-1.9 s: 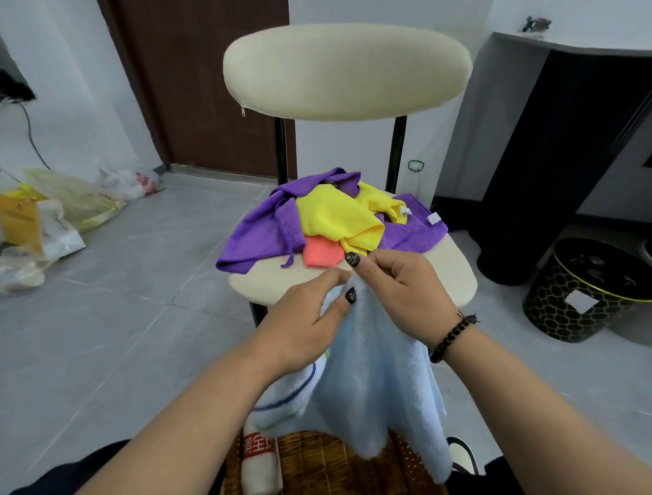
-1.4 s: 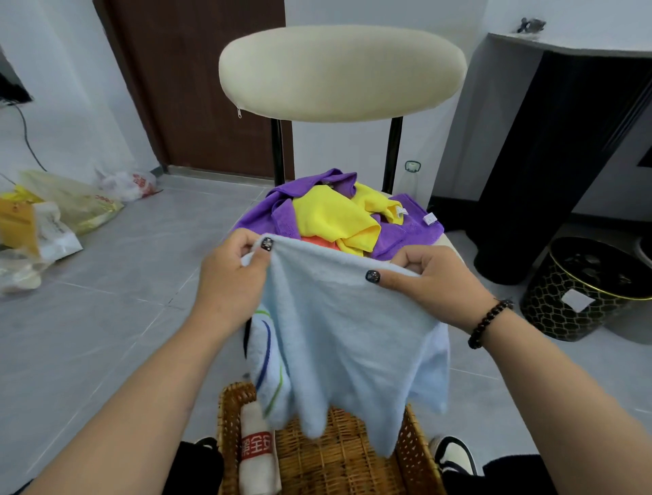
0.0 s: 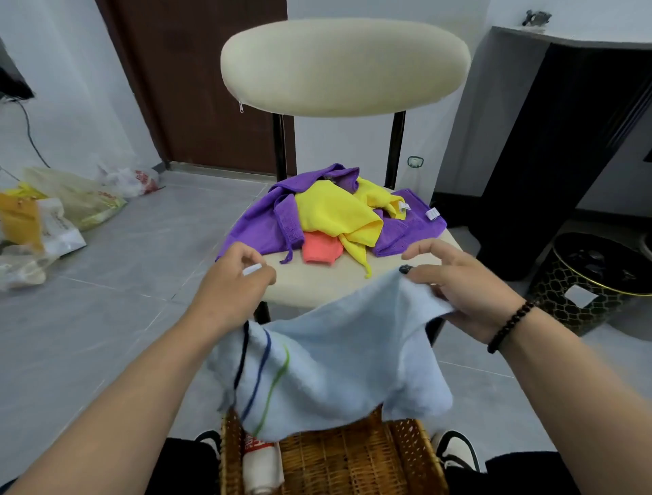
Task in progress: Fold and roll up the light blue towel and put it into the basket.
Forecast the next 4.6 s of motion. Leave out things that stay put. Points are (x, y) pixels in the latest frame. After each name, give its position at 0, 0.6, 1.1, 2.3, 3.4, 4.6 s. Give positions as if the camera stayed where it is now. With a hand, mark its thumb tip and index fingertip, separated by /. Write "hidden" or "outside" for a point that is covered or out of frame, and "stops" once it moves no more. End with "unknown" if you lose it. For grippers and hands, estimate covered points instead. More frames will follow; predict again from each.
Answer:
light blue striped towel: (334, 359) (312, 368) (322, 369) (332, 379) (376, 346) (345, 276)
left hand: (279, 270)/(267, 268) (319, 281)/(302, 257) (318, 280)/(317, 271) (337, 303)/(334, 288) (312, 366)/(263, 365) (247, 204)/(244, 212)
right hand: (404, 277)/(400, 262) (334, 294)/(339, 302) (329, 275)/(321, 277) (338, 276)/(338, 270) (466, 233)/(468, 236) (457, 196)/(455, 195)

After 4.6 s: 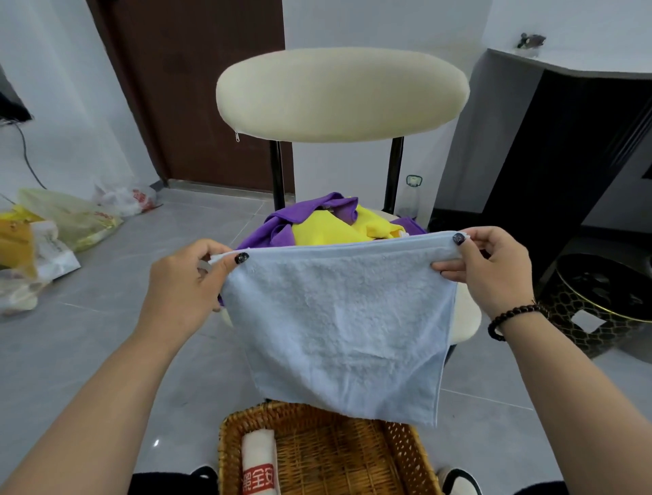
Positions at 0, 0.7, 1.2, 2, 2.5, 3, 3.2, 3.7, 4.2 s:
light blue striped towel: (344, 325) (330, 298) (330, 291) (333, 304) (335, 315) (335, 332) (337, 336) (343, 344) (343, 323)
left hand: (240, 249)/(237, 258) (253, 240)/(250, 231) (295, 284)/(285, 252) (265, 307)/(219, 304) (286, 389)/(276, 379) (261, 414)/(261, 421) (242, 415)/(239, 435) (218, 432)/(231, 428) (202, 382)/(210, 378)
right hand: (461, 236)/(459, 236) (382, 222)/(385, 205) (312, 287)/(318, 258) (395, 304)/(419, 275) (430, 350)/(454, 351) (431, 388)/(440, 395) (444, 392)/(456, 403) (498, 391)/(504, 386) (503, 369)/(499, 326)

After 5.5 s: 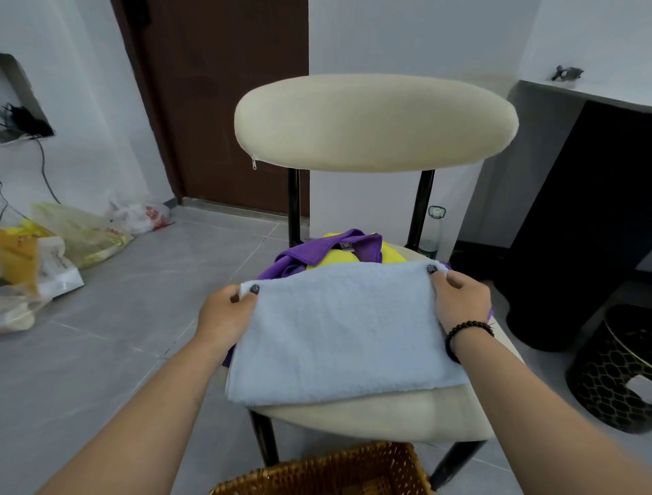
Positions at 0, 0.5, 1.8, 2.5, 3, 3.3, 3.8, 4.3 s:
light blue striped towel: (344, 332) (348, 332) (402, 442) (367, 367) (372, 372) (379, 371) (387, 381) (395, 350)
left hand: (253, 287)/(253, 305) (265, 277)/(268, 287) (253, 346)/(252, 341) (286, 325)/(263, 296) (334, 368)/(325, 321) (334, 364)/(314, 310) (335, 330)/(312, 319) (341, 348)/(314, 345)
right hand: (437, 268)/(434, 292) (431, 270)/(430, 274) (558, 356)/(572, 342) (462, 335)/(470, 293) (392, 377)/(403, 322) (433, 362)/(462, 323) (457, 354)/(478, 356) (435, 247)/(438, 244)

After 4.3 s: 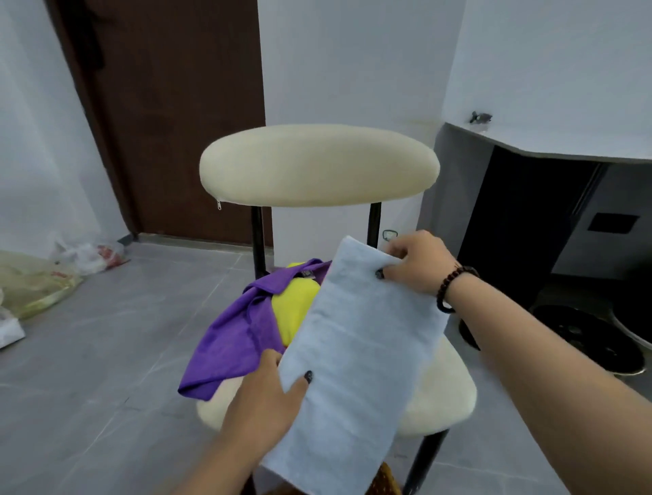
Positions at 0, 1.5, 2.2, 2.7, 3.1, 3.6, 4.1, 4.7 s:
light blue striped towel: (354, 362) (334, 339) (326, 331) (324, 338) (325, 335) (326, 335) (328, 340) (332, 345)
left hand: (308, 367)/(285, 367) (323, 462)/(326, 420) (298, 380)/(305, 375) (298, 386)/(304, 389) (285, 400)/(303, 389) (305, 421)/(308, 396) (309, 400)/(303, 400) (311, 389)/(291, 393)
right hand: (380, 273)/(381, 270) (354, 457)/(339, 400) (366, 400)/(363, 400) (371, 389)/(356, 391) (372, 403)/(356, 397) (362, 404)/(357, 393) (375, 384)/(380, 389) (370, 380)/(389, 394)

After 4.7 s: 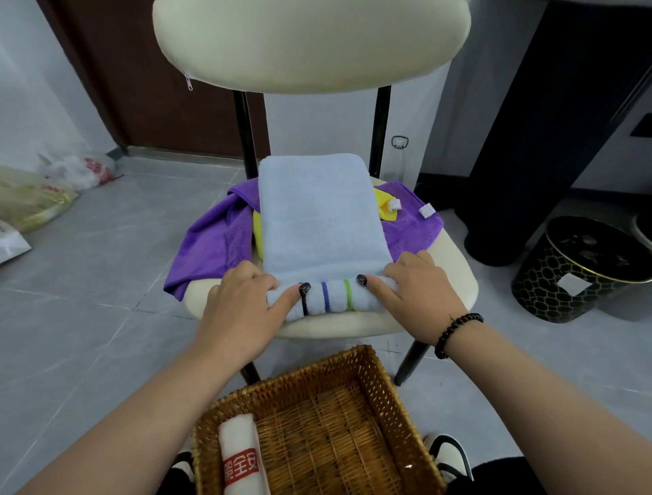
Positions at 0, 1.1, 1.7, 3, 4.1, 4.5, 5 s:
light blue striped towel: (323, 240) (323, 239) (327, 255) (328, 269) (332, 268) (329, 279) (331, 288)
left hand: (300, 283)/(280, 289) (299, 300)/(303, 286) (306, 289)/(306, 278) (309, 326)/(321, 295) (312, 326)/(318, 285) (326, 310)/(330, 283) (307, 332)/(309, 295)
right hand: (364, 275)/(384, 290) (365, 290)/(363, 282) (362, 283)/(358, 287) (363, 312)/(353, 290) (343, 272)/(357, 278) (352, 313)/(353, 284) (347, 289)/(346, 294)

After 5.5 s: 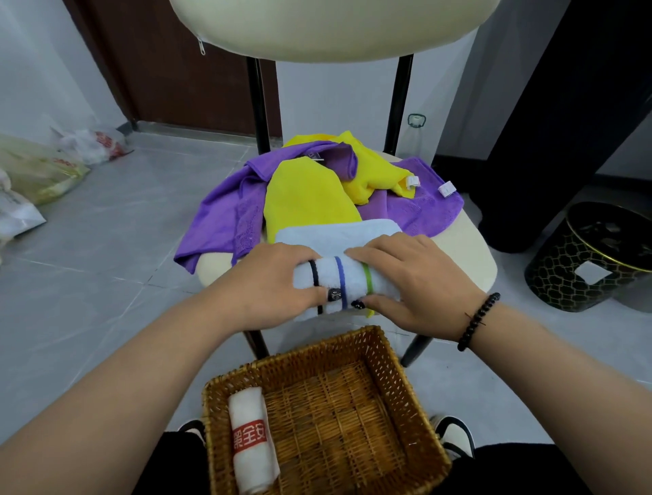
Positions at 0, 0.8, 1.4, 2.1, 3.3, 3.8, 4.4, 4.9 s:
light blue striped towel: (336, 274) (321, 208) (293, 239) (248, 353) (241, 326) (280, 399) (278, 417) (287, 425)
left hand: (331, 286)/(330, 264) (327, 226)/(348, 232) (311, 219)/(315, 210) (242, 289)/(264, 296) (176, 312)/(192, 290) (272, 426)/(286, 386) (276, 424)/(286, 421) (287, 427)/(288, 431)
right hand: (358, 298)/(350, 254) (345, 226)/(346, 216) (326, 256)/(350, 201) (254, 367)/(254, 369) (297, 332)/(290, 305) (274, 322)/(302, 269) (261, 389)/(269, 368) (276, 406)/(281, 390)

